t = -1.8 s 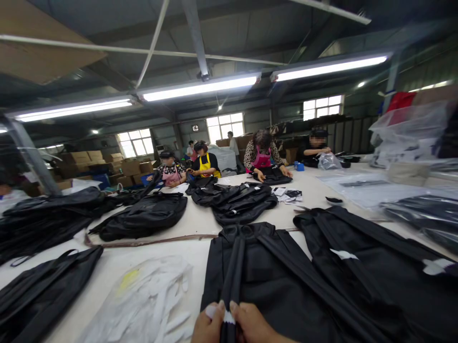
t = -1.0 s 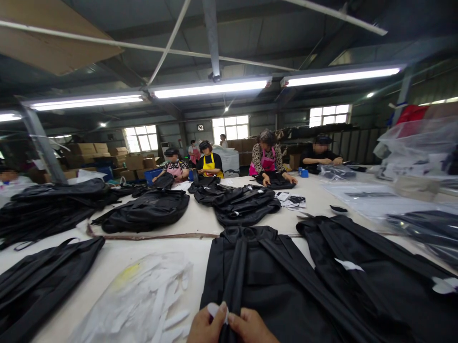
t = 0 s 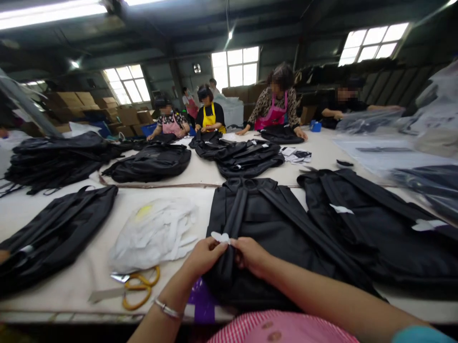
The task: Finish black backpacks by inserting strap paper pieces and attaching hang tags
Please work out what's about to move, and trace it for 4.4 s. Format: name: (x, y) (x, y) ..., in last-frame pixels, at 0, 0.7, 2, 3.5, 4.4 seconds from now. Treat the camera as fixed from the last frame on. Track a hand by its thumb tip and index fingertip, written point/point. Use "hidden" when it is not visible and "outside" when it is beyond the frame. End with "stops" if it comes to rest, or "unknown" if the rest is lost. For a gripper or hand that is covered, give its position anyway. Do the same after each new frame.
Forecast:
black backpack: (268, 243) (269, 240) (274, 242) (288, 241) (289, 243)
white paper strap tie: (223, 238) (211, 232) hidden (203, 231) (203, 231)
left hand: (225, 244)/(222, 253) (212, 235)/(216, 242) unknown
right hand: (229, 242)/(232, 250) (302, 232)/(297, 229) (307, 203)/(309, 210) (335, 252)/(326, 243) (328, 246)/(341, 257)

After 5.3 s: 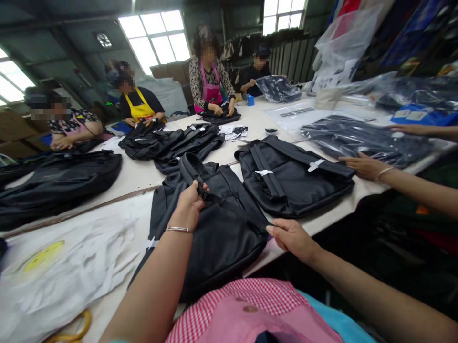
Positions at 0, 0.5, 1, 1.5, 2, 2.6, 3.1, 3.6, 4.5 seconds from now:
black backpack: (210, 229) (208, 233) (197, 238) (191, 243) (192, 237) (193, 237) (188, 235) stops
left hand: (197, 180)/(200, 181) (196, 175)/(200, 176) (190, 178)/(193, 180) (188, 178)/(193, 181) (194, 179)/(195, 182) (187, 207)/(193, 211) (206, 255)/(203, 254) (206, 265)/(207, 264) (208, 236)/(212, 248)
right hand: (266, 227)/(279, 239) (240, 210)/(236, 206) (231, 225)/(233, 227) (205, 219)/(207, 218) (215, 230)/(217, 235) (217, 218)/(215, 218) (217, 221)/(213, 201) (213, 224)/(203, 224) (213, 224)/(207, 224)

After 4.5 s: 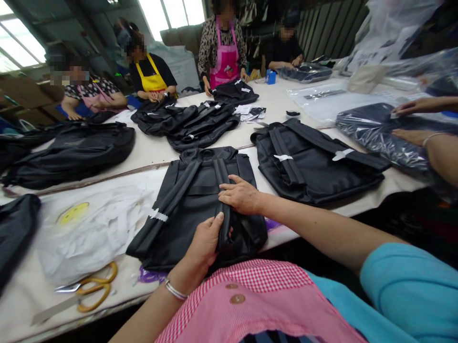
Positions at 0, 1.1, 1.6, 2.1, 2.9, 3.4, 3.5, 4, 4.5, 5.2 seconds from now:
black backpack: (204, 208) (198, 214) (194, 217) (193, 214) (191, 208) (200, 204) (201, 203) (205, 203) (200, 207) (193, 209)
white paper strap tie: hidden hidden hidden (133, 209) (188, 185) (240, 220) (246, 224) hidden hidden hidden
left hand: (225, 213)/(227, 224) (225, 211)/(227, 215) (220, 216)/(221, 218) unknown
right hand: (228, 203)/(222, 202) (235, 206)/(217, 210) (131, 218)/(130, 218) (139, 206)/(144, 208) (193, 184)/(195, 184) (245, 212)/(239, 207) (250, 216)/(242, 212) (234, 209)/(230, 209) (235, 214)/(229, 212) (220, 209)/(224, 206)

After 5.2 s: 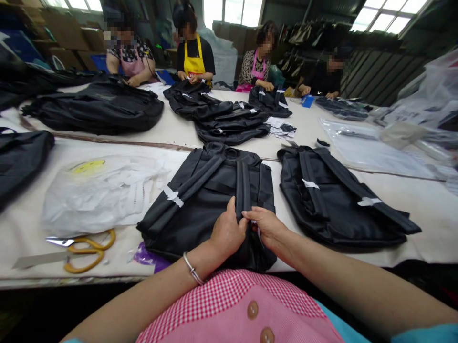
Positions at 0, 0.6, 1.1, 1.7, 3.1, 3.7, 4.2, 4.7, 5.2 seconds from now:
white paper strap tie: hidden (231, 213) (228, 212) (239, 215) (240, 217) (240, 214) (242, 212) (243, 214) (247, 213)
left hand: (248, 218)/(235, 196) (245, 220)/(245, 221) (246, 221)/(245, 222) (247, 223)/(245, 224) (244, 223)/(246, 225) (245, 221)/(244, 228) (246, 212)/(245, 229) (242, 213)/(239, 225) (246, 209)/(251, 219)
right hand: (243, 214)/(246, 212) (245, 211)/(247, 213) (250, 219)/(251, 222) (252, 219)/(243, 216) (235, 213)/(237, 214) (243, 194)/(244, 200) (244, 210)/(246, 219) (245, 212)/(251, 223) (254, 209)/(262, 230)

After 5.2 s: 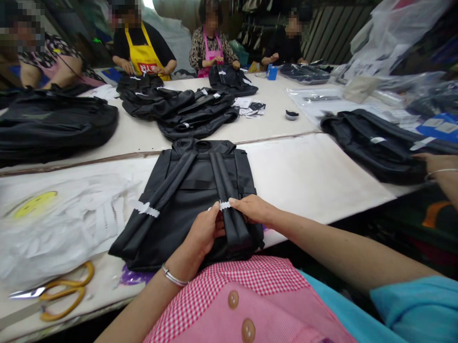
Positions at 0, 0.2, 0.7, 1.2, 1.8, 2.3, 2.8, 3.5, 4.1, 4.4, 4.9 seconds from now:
black backpack: (195, 202) (194, 203) (193, 201) (191, 205) (189, 206) (187, 208) (199, 205) (196, 213) (211, 208) (216, 209) (213, 189)
white paper strap tie: (223, 205) (221, 206) (226, 202) (240, 189) (244, 192) stops
left hand: (221, 202)/(229, 209) (229, 201)/(232, 212) (228, 199)/(230, 211) (240, 226)/(242, 218) (211, 260)/(217, 251) (214, 238)/(225, 225) (234, 229)/(240, 214) (156, 207)/(159, 195) (165, 208)/(158, 202) (171, 209)/(162, 201) (214, 153)/(212, 144)
right hand: (228, 200)/(241, 217) (226, 203)/(241, 213) (235, 213)/(244, 222) (254, 215)/(261, 216) (231, 231)/(244, 244) (248, 252)/(225, 237) (241, 258)/(230, 243) (235, 212)/(226, 195) (263, 180)/(262, 169) (272, 184)/(267, 180) (224, 183)/(221, 166)

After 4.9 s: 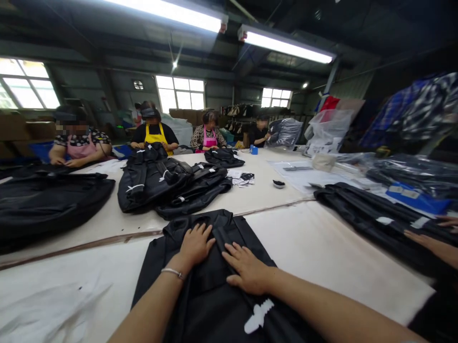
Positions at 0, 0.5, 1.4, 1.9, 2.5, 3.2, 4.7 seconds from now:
black backpack: (211, 291) (205, 273) stops
bunch of hang tags: (246, 176) (246, 176) (244, 192) (191, 230) (184, 243) (181, 248) (189, 224)
left hand: (214, 237)/(211, 224) (211, 238)/(210, 224) (205, 231)/(205, 220) (181, 222)/(184, 217) (171, 219)/(176, 221) (166, 220)/(170, 223) (172, 218)/(172, 221)
right hand: (228, 286)/(222, 255) (239, 195)/(240, 192) (240, 183)/(239, 182) (181, 216)/(184, 213) (187, 241)/(184, 241) (182, 249)/(184, 250) (186, 235)/(187, 236)

